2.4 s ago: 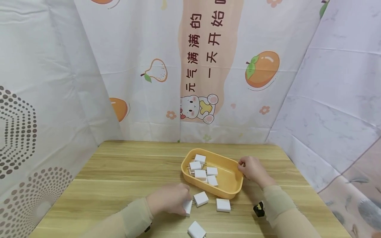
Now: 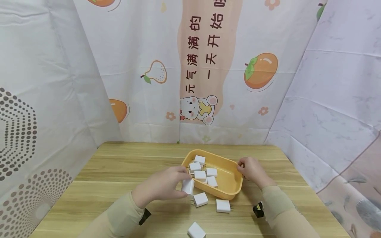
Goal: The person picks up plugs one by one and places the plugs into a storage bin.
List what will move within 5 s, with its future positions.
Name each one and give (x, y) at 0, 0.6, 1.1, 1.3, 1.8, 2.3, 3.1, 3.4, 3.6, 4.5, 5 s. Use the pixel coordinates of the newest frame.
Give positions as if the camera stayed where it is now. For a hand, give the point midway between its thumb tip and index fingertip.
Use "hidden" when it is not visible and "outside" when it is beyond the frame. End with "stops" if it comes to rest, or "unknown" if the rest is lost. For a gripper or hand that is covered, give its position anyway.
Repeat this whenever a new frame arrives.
white plug: (188, 187) (189, 184) (198, 174) (202, 171) (210, 165) (213, 163) (213, 165) (213, 167) stops
left hand: (192, 189) (194, 187) (203, 178) (206, 174) (215, 168) (217, 164) (216, 169) (216, 171) (217, 170) (213, 164) (199, 158)

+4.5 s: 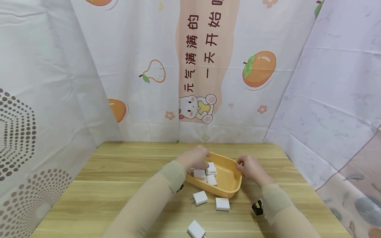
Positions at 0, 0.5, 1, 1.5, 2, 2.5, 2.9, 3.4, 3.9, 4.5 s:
left hand: (212, 163) (199, 156) (191, 153) (189, 156) (187, 158) (185, 163) (188, 160) stops
right hand: (241, 168) (239, 166) (242, 161) (239, 163) (239, 165) (239, 167) (240, 169) (230, 176) (216, 185) (209, 191)

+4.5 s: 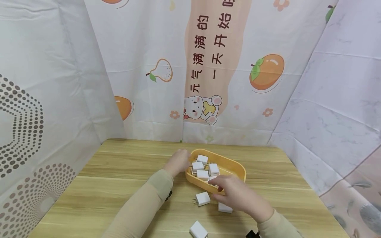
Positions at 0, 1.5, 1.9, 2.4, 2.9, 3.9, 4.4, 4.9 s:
white plug: (203, 199) (201, 199) (201, 200) (200, 200) (200, 200) (201, 200) (206, 189) (214, 177)
right hand: (213, 193) (206, 204) (208, 206) (207, 206) (207, 206) (207, 206) (208, 192) (217, 181)

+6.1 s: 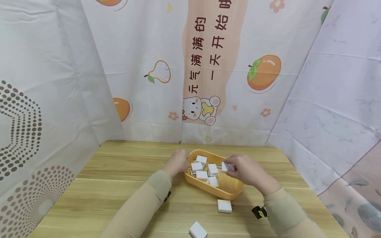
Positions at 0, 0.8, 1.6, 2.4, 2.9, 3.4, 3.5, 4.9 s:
white plug: (227, 167) (232, 163) (229, 168) (228, 171) (230, 177) stops
right hand: (229, 170) (235, 165) (231, 170) (233, 173) (231, 171) (231, 171) (231, 171) (215, 182)

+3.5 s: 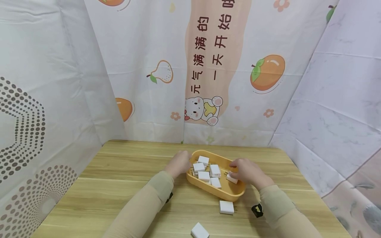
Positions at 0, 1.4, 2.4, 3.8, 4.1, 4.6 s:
right hand: (234, 172) (217, 183) (207, 205) (204, 235) stops

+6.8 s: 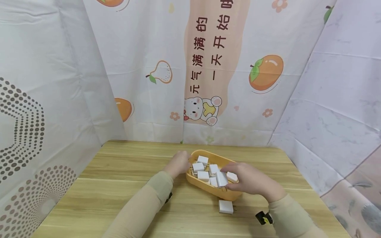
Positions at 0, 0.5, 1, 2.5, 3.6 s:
white plug: (221, 179) (226, 176) (226, 176) (230, 185) (230, 185)

